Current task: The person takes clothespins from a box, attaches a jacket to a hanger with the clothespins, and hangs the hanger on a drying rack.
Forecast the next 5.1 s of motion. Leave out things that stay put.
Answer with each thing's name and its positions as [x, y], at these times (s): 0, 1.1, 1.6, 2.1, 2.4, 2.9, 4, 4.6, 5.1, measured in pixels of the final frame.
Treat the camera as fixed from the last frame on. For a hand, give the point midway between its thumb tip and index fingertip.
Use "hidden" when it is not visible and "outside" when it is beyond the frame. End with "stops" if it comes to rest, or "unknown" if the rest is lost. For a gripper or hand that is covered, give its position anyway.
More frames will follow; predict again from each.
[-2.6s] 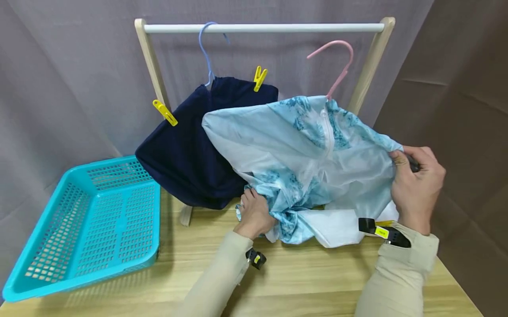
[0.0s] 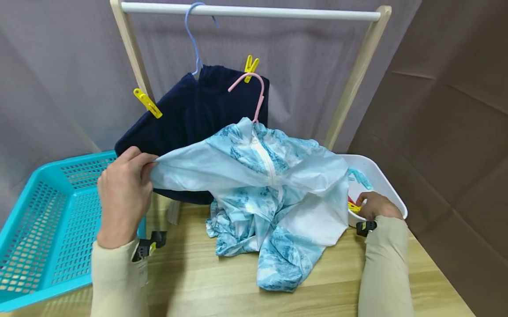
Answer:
light blue patterned jacket: [268, 189] [269, 190] [268, 190] [267, 190] [262, 186] stops
yellow clothespin: [354, 208] [359, 184] [352, 144] [321, 153] [280, 179] [257, 184] [343, 142] [325, 130] [324, 130]
right hand: [369, 211] [372, 180] [363, 135] [335, 141] [281, 165] [260, 178] [352, 139] [354, 134] [362, 190]

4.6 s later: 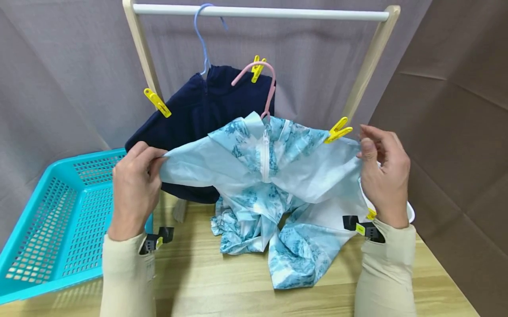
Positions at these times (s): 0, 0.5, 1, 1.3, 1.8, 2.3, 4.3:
yellow clothespin: hidden hidden hidden [372, 198] [386, 171] [347, 150] [192, 138]
right hand: [368, 136] [368, 189] unknown

